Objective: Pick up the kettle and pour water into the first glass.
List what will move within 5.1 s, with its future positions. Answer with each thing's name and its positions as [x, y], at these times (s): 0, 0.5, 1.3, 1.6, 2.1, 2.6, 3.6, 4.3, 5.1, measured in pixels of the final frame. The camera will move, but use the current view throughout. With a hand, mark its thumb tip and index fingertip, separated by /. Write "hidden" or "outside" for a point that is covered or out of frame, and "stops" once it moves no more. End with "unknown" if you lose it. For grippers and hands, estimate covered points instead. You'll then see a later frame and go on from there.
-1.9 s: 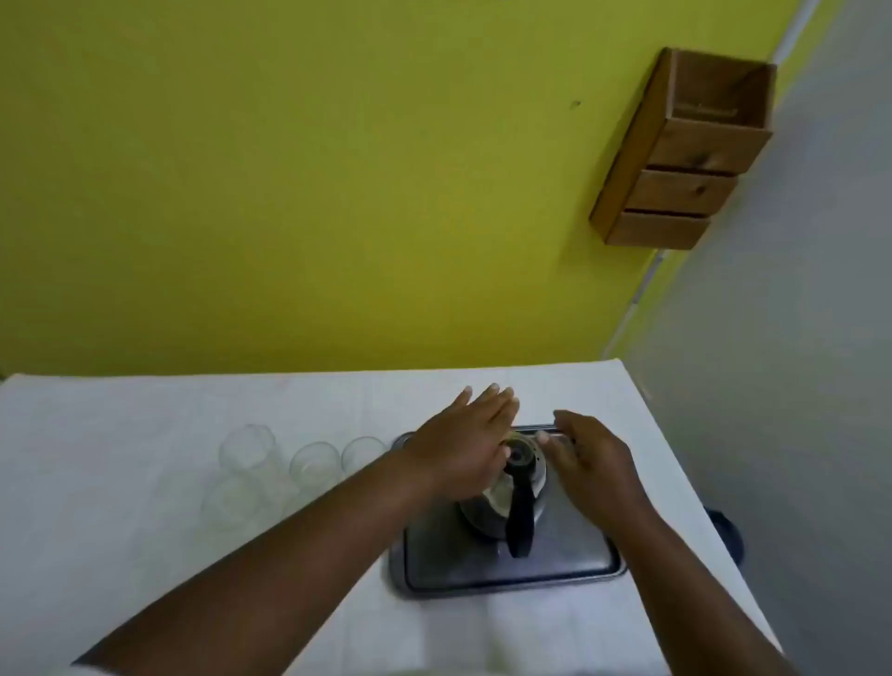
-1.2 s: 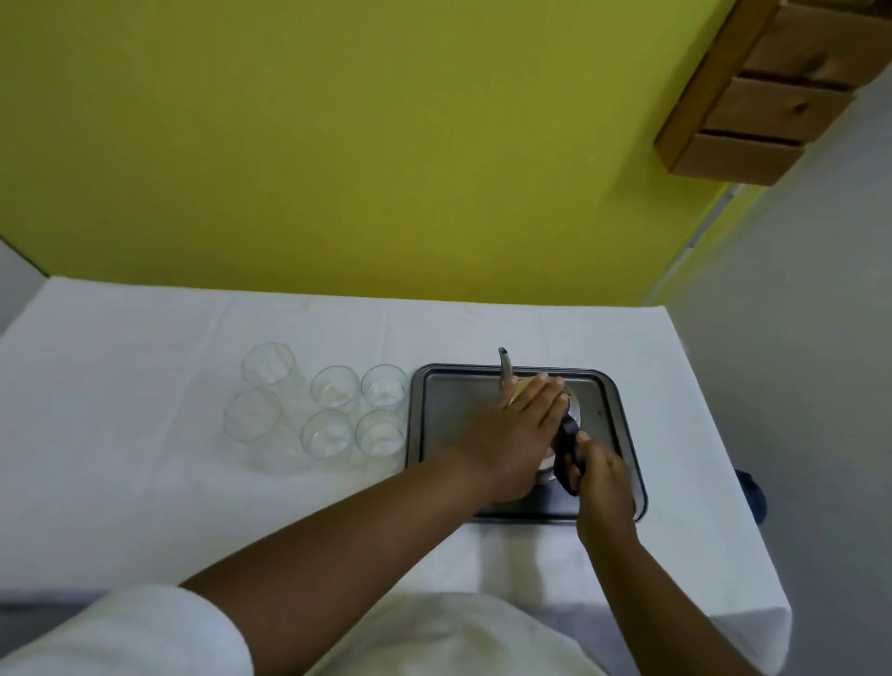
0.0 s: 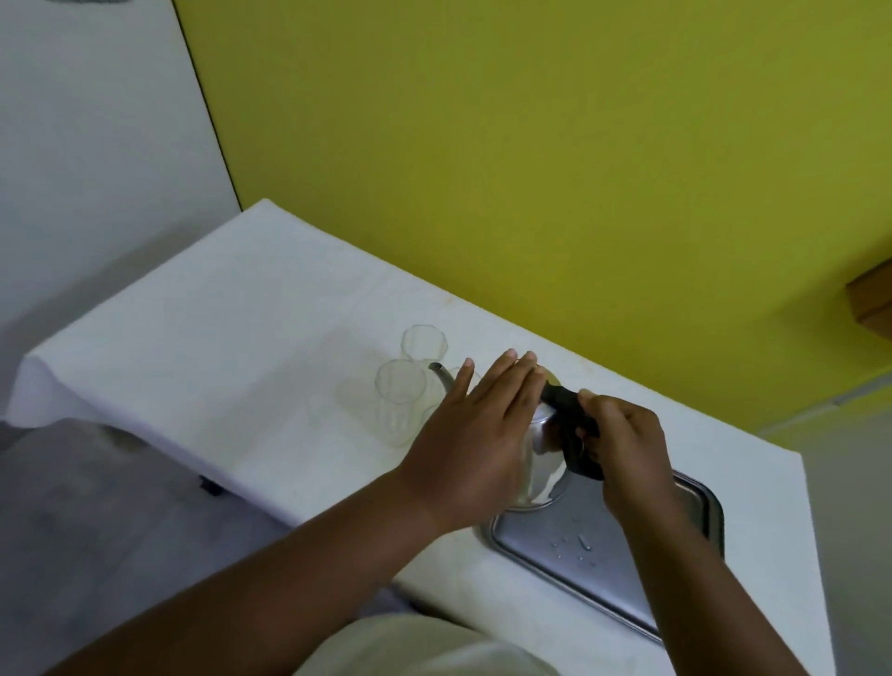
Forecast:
steel kettle with black handle: [524, 439] [523, 447] [529, 440] [529, 434] [533, 436] [536, 436] [538, 441] [532, 444] [502, 419]
left hand: [510, 438]/[536, 370] [503, 454]/[528, 378] [506, 452]/[529, 367] [502, 451]/[526, 361] [505, 454]/[527, 363] [503, 454]/[528, 364] [504, 459]/[528, 368] [499, 461]/[526, 369] [507, 427]/[541, 351]
right hand: [584, 389]/[566, 427] [582, 395]/[552, 437] [581, 383]/[568, 431] [578, 375]/[568, 426] [579, 377]/[572, 428] [579, 377]/[581, 427] [580, 381]/[586, 432] [577, 382]/[579, 436] [590, 391]/[581, 419]

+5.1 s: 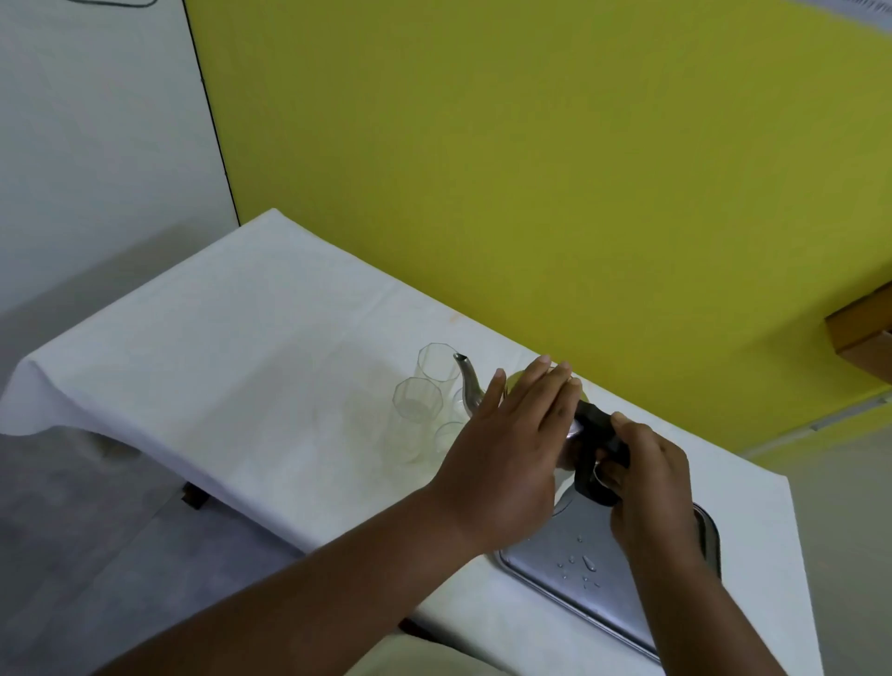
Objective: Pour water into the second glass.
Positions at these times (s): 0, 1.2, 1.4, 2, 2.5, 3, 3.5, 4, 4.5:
steel kettle with black handle: [537, 443] [578, 415] [583, 414] [595, 419] [599, 418] [601, 415] [599, 409] stops
left hand: [538, 450]/[572, 377] [537, 409]/[558, 333] [538, 409]/[559, 332] [546, 412]/[568, 332] [547, 412]/[571, 331] [548, 411]/[568, 329] stops
right hand: [613, 416]/[607, 444] [605, 341]/[610, 388] [609, 338]/[612, 388] [618, 336]/[625, 387] [621, 335]/[628, 384] [618, 330]/[627, 380] stops

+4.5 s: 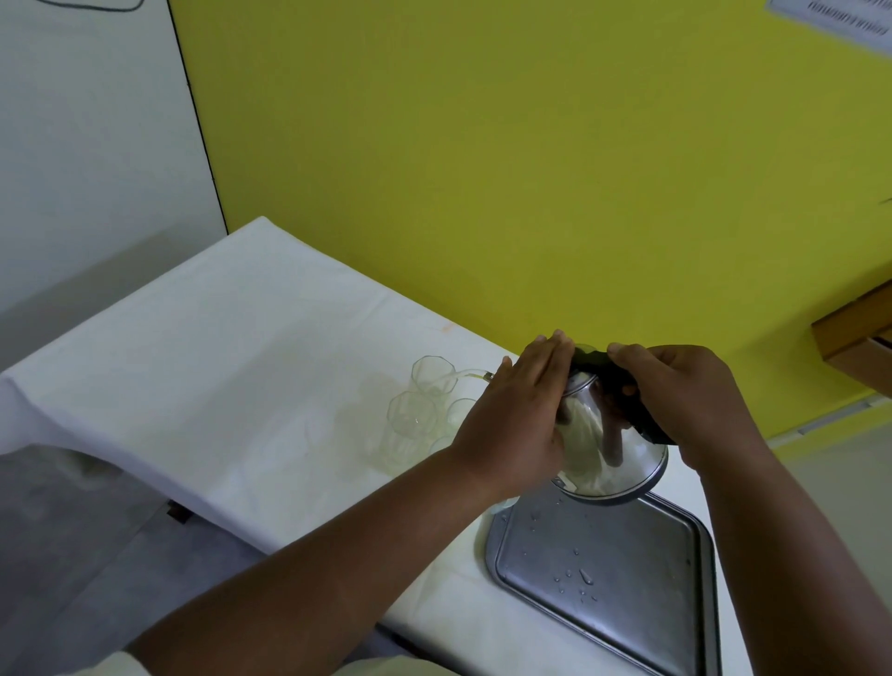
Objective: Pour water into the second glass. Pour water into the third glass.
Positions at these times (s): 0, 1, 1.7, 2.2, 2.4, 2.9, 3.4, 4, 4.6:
steel kettle with black handle: [596, 425] [553, 438] [588, 511] [593, 533] [596, 537] [600, 538] [603, 540] [582, 542] [601, 485]
left hand: [543, 423]/[563, 338] [546, 431]/[575, 363] [547, 521]/[572, 427] [541, 536]/[564, 447] [544, 538]/[565, 449] [546, 538]/[568, 450] [550, 539]/[573, 451] [574, 542]/[610, 464] [559, 470]/[577, 397]
right hand: [611, 342]/[623, 391] [618, 392]/[599, 422] [618, 435]/[612, 486] [606, 458]/[618, 513] [609, 461]/[618, 516] [614, 461]/[628, 517] [617, 466]/[627, 519] [654, 503]/[619, 534] [624, 409]/[629, 460]

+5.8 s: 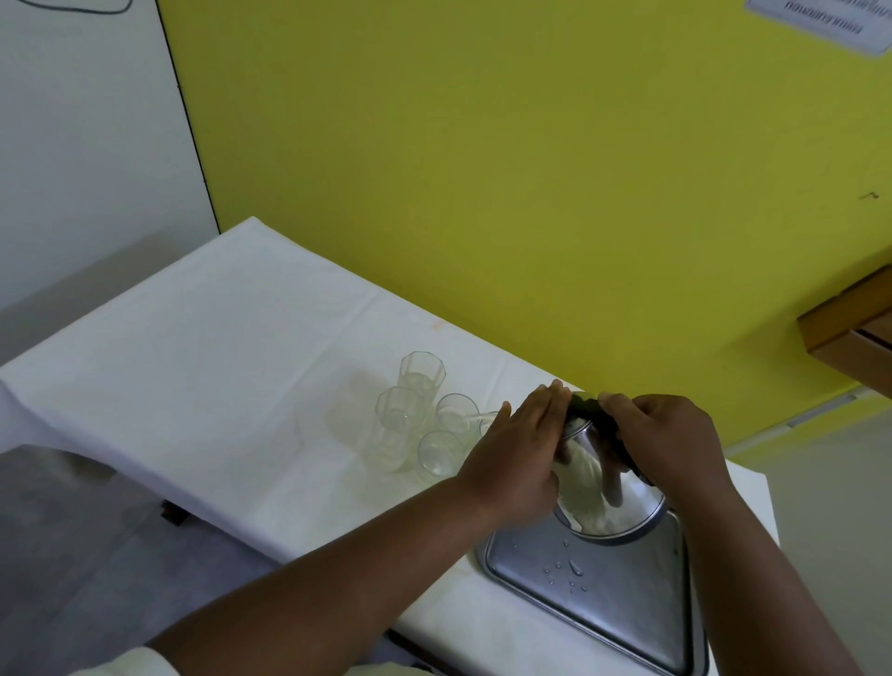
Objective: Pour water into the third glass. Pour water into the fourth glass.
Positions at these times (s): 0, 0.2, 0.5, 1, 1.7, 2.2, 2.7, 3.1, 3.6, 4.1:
steel kettle with black handle: [596, 470] [597, 470] [599, 471] [593, 476] [629, 497] [638, 497] [643, 497] [648, 496] [649, 498] [641, 506]
left hand: [543, 463]/[561, 382] [543, 464]/[561, 383] [545, 465]/[563, 384] [553, 468]/[577, 391] [587, 482]/[609, 405] [584, 485]/[597, 405] [587, 487]/[600, 405] [586, 487]/[600, 405] [587, 488]/[602, 407] [590, 493]/[608, 412]
right hand: [606, 392]/[618, 440] [606, 392]/[617, 441] [609, 393]/[623, 443] [622, 407]/[620, 457] [658, 419]/[651, 467] [645, 418]/[665, 469] [645, 416]/[668, 467] [644, 416]/[672, 469] [646, 415]/[676, 472] [655, 429]/[666, 481]

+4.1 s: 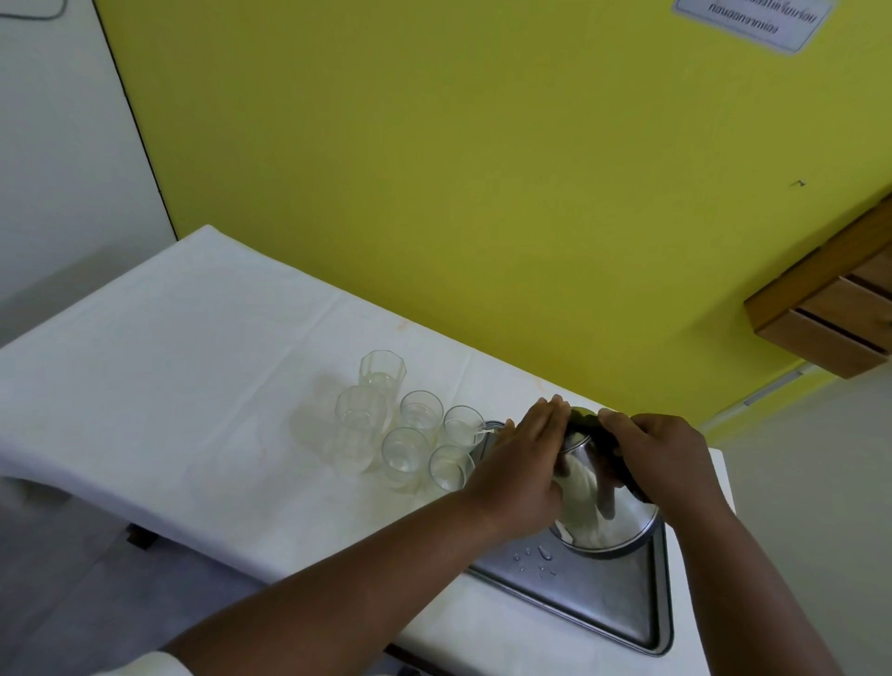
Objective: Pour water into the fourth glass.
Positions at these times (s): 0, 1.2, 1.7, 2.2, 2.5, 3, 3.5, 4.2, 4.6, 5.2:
steel kettle with black handle: [594, 484] [577, 504] [579, 503] [586, 504] [588, 503] [584, 503] [557, 521] [577, 516] [587, 507] [591, 505]
left hand: [546, 475]/[559, 396] [523, 522]/[520, 428] [521, 524]/[518, 428] [525, 525]/[521, 429] [527, 525]/[523, 429] [526, 523]/[521, 427] [532, 528]/[540, 443] [603, 532]/[616, 469] [584, 527]/[629, 477] [583, 518]/[610, 478]
right hand: [604, 410]/[617, 458] [562, 430]/[594, 474] [558, 430]/[599, 473] [561, 429]/[605, 471] [565, 430]/[608, 472] [562, 428]/[608, 470] [581, 458]/[580, 510] [595, 540]/[582, 555] [591, 541]/[577, 537] [642, 530]/[615, 550]

